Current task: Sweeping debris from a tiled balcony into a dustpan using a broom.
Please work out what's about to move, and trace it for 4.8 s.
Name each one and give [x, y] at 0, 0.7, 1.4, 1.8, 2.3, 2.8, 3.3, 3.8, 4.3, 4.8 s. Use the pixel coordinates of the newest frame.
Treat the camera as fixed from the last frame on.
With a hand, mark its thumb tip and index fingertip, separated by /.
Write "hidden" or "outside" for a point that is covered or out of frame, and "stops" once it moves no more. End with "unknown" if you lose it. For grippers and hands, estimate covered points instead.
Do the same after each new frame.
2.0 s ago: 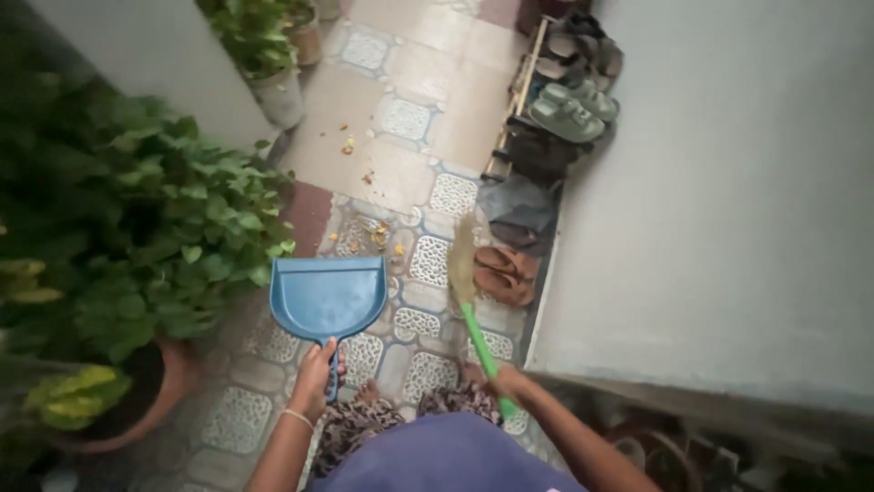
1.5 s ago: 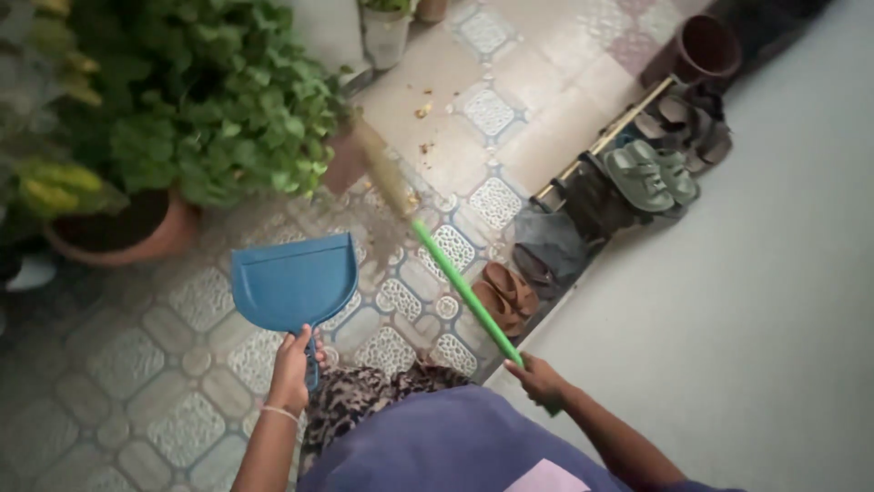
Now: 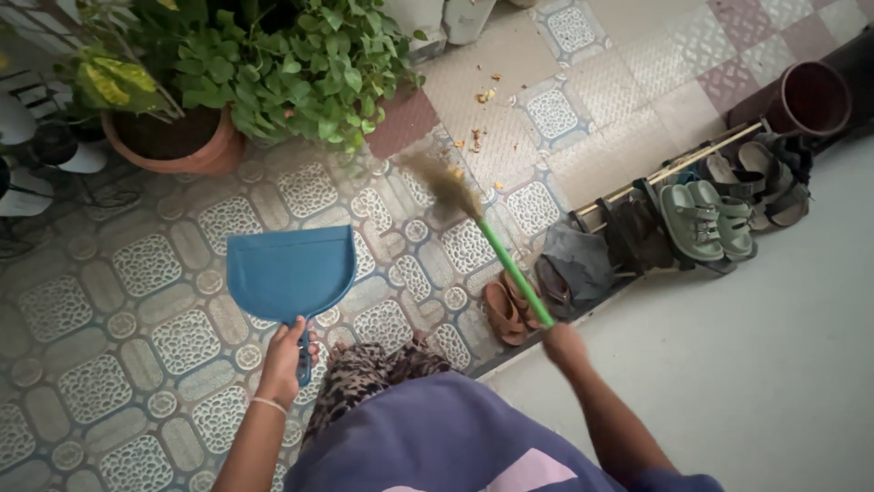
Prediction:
blue plastic dustpan: [291, 277] [297, 266] [223, 231] [204, 222] [220, 168] [291, 155] [336, 145] [375, 139] [388, 159] [401, 149]
grass broom with green handle: [492, 241] [519, 229] [328, 308] [347, 191] [324, 223] [429, 154] [502, 130] [492, 248] [556, 144] [579, 140]
pile of dust and yellow scraps: [460, 164] [494, 124] [494, 124] [494, 124] [494, 124] [494, 124] [494, 124] [494, 124] [546, 72] [558, 71]
left hand: [301, 316]/[309, 323] [306, 304]/[315, 311] [236, 269]/[248, 276] [214, 258]/[225, 267] [223, 201]/[229, 213] [296, 188]/[303, 198] [343, 181]/[349, 192] [381, 176]/[386, 186] [395, 195]/[399, 205] [406, 187]/[411, 198]
right hand: [546, 332]/[553, 340] [584, 308]/[601, 317] [421, 303]/[427, 304] [396, 263]/[398, 261] [413, 269]/[415, 267] [469, 257]/[481, 270] [541, 200]/[544, 220] [586, 277]/[592, 278] [588, 215]/[595, 229] [616, 209]/[624, 223]

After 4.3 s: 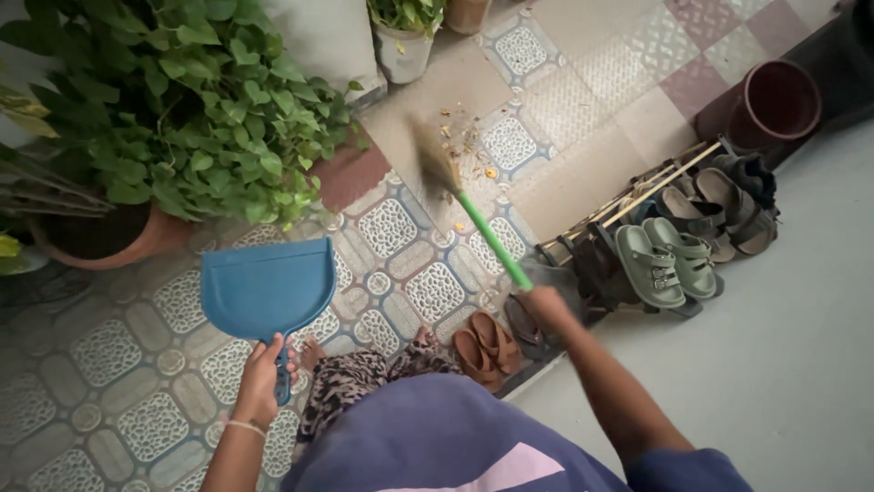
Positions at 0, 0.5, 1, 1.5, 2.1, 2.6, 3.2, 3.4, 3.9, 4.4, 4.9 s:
blue plastic dustpan: [269, 294] [283, 281] [287, 267] [309, 183] [314, 100] [375, 66] [437, 9] outside outside outside outside
grass broom with green handle: [478, 220] [503, 211] [510, 236] [437, 181] [468, 146] [535, 100] [601, 108] [567, 86] [587, 87] [475, 200] [568, 35]
pile of dust and yellow scraps: [457, 148] [472, 142] [513, 129] [513, 129] [513, 129] [525, 49] [576, 11] outside [569, 86] stops
left hand: [279, 334]/[288, 340] [290, 324]/[300, 331] [296, 309]/[304, 316] [309, 220]/[316, 231] [305, 130]/[312, 144] [361, 95]/[363, 109] [423, 35]/[422, 50] [438, 17]/[437, 32] outside outside outside
right hand: [516, 296]/[528, 306] [547, 284]/[559, 296] [572, 310]/[585, 319] [499, 257]/[507, 266] [510, 239]/[529, 252] [539, 184]/[546, 203] [631, 179]/[642, 192] [585, 185]/[597, 201] [590, 159]/[598, 175] [367, 216]/[369, 240] [498, 84]/[496, 89]

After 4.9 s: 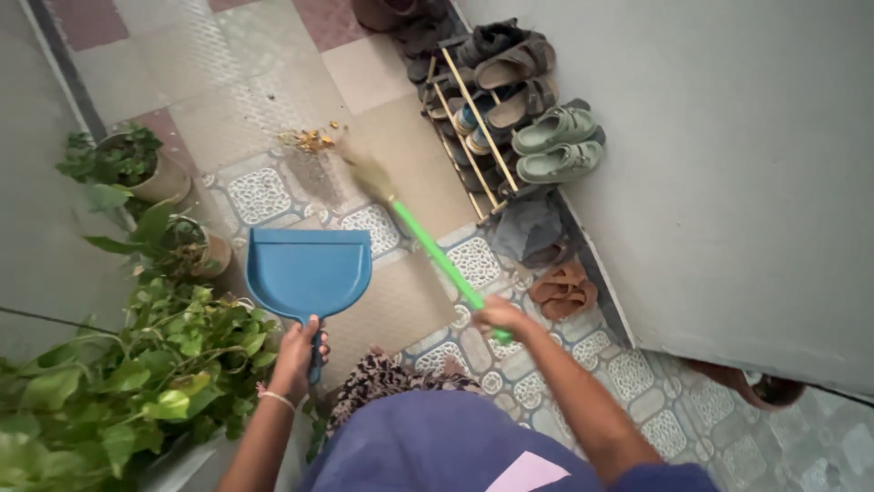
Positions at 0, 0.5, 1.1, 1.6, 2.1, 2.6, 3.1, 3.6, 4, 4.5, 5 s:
blue plastic dustpan: [309, 276] [304, 264] [317, 186] [267, 108] [227, 78] [264, 106] [319, 152] [336, 156] [339, 159] [344, 167] [344, 218]
grass broom with green handle: [417, 230] [486, 267] [503, 190] [396, 57] [398, 50] [349, 12] [375, 46] [390, 90] [363, 19] [407, 72] [321, 17]
pile of dust and yellow scraps: [310, 150] [310, 150] [310, 150] [310, 150] [310, 150] [310, 150] [310, 150] outside outside outside outside
left hand: [315, 318]/[321, 326] [318, 301]/[326, 310] [339, 220]/[348, 228] [289, 137]/[298, 148] [257, 99]/[270, 107] [309, 111]/[320, 112] [362, 146]/[369, 148] [374, 147]/[381, 148] [377, 150]/[383, 150] [382, 157]/[389, 157] [384, 204]/[391, 201]
right hand: [473, 319]/[475, 320] [502, 294]/[508, 298] [544, 257]/[548, 259] [473, 121]/[477, 123] [433, 82]/[437, 88] outside outside outside outside outside outside

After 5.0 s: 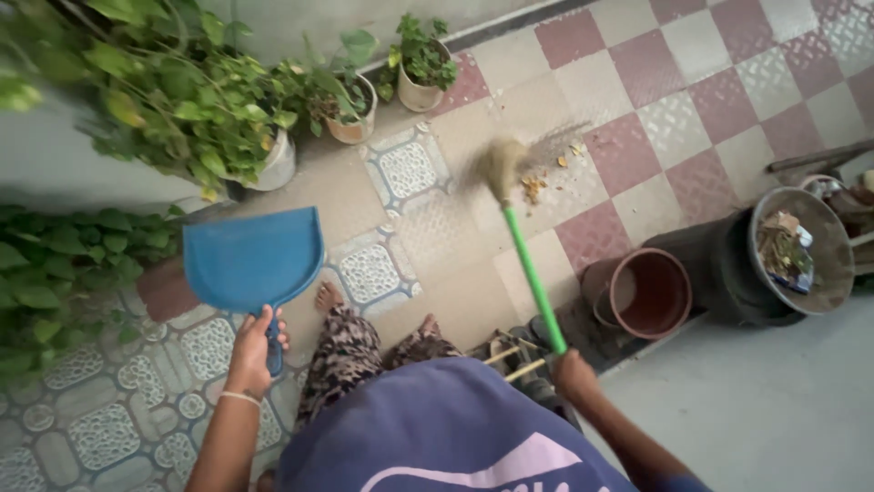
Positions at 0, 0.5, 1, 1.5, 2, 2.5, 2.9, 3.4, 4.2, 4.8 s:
blue plastic dustpan: [254, 262] [174, 242] [191, 198] [182, 184] [220, 171] [347, 74] [417, 31] outside outside outside
grass broom with green handle: [519, 241] [313, 309] [453, 183] [284, 163] [448, 186] [437, 110] [579, 129] [549, 149] [391, 228] [556, 152]
left hand: [268, 305]/[279, 312] [187, 283]/[200, 291] [188, 238]/[199, 248] [179, 224]/[190, 236] [212, 208]/[221, 219] [339, 105]/[343, 120] [404, 58]/[406, 73] outside outside outside
right hand: [556, 360]/[562, 370] [408, 312]/[413, 310] [447, 276]/[458, 288] [353, 251]/[365, 262] [487, 271]/[494, 279] [496, 189]/[507, 202] [587, 204]/[592, 216] [584, 228]/[588, 230] [336, 211]/[327, 219] [451, 190]/[449, 198]

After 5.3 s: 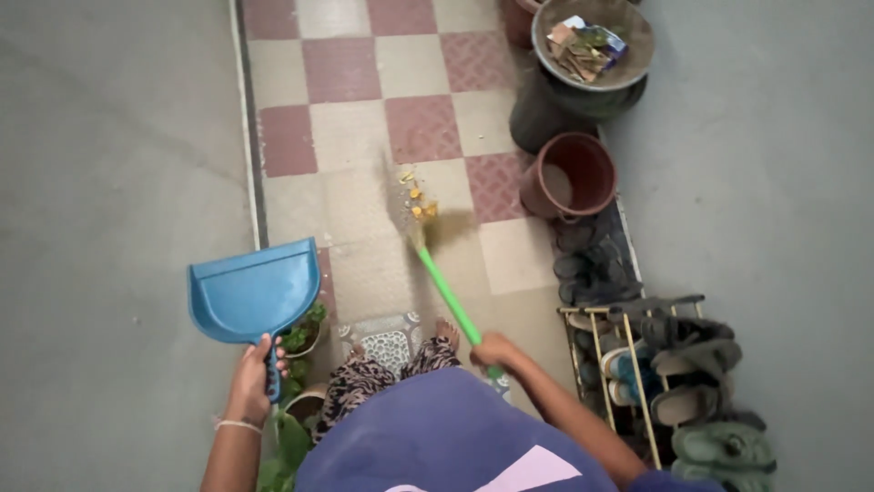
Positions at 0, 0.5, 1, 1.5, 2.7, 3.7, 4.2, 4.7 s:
blue plastic dustpan: [255, 297] [269, 320] [271, 310] [218, 199] outside outside outside outside
grass broom with green handle: [437, 277] [416, 295] [450, 220] [308, 196] [388, 10] outside outside outside
pile of dust and yellow scraps: [414, 202] [401, 185] [391, 162] [411, 164] [411, 164] [411, 164] [411, 164] outside
left hand: [265, 334]/[277, 341] [291, 352]/[303, 356] [295, 340]/[306, 345] [228, 235]/[241, 244] [220, 5]/[226, 20] outside outside outside
right hand: [474, 355]/[479, 360] [544, 360]/[548, 358] [514, 274]/[533, 277] [394, 227]/[401, 228] [411, 50]/[406, 56] outside outside outside

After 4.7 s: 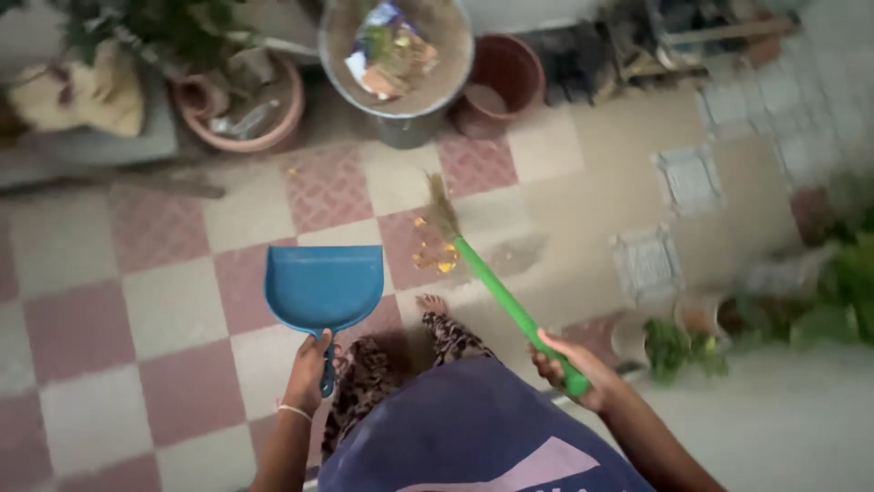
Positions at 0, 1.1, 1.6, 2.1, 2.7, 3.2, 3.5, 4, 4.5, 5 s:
blue plastic dustpan: [324, 291] [326, 319] [307, 310] [205, 327] [314, 289] [417, 262] [449, 267] [426, 185] [410, 177] [401, 181]
grass broom with green handle: [482, 269] [455, 385] [477, 351] [310, 256] [506, 337] [624, 312] [574, 325] [491, 368] [549, 353] [506, 321]
pile of dust and yellow scraps: [448, 254] [507, 272] [507, 272] [507, 272] [507, 272] [507, 272] [591, 267] [538, 217] [538, 217] [533, 206]
left hand: [329, 332]/[333, 339] [316, 359]/[317, 367] [300, 351]/[304, 358] [207, 373]/[217, 379] [302, 323]/[305, 333] [394, 292]/[389, 302] [421, 290]/[405, 291] [387, 203]/[377, 201] [368, 192]/[358, 191] [362, 197]/[349, 194]
right hand: [546, 332]/[535, 349] [519, 490]/outside outside [351, 303]/[356, 321] [528, 436]/[516, 443] [637, 404]/[641, 395] [621, 453]/[615, 427] outside/[457, 473] [490, 483]/[515, 467] [471, 461]/[489, 439]

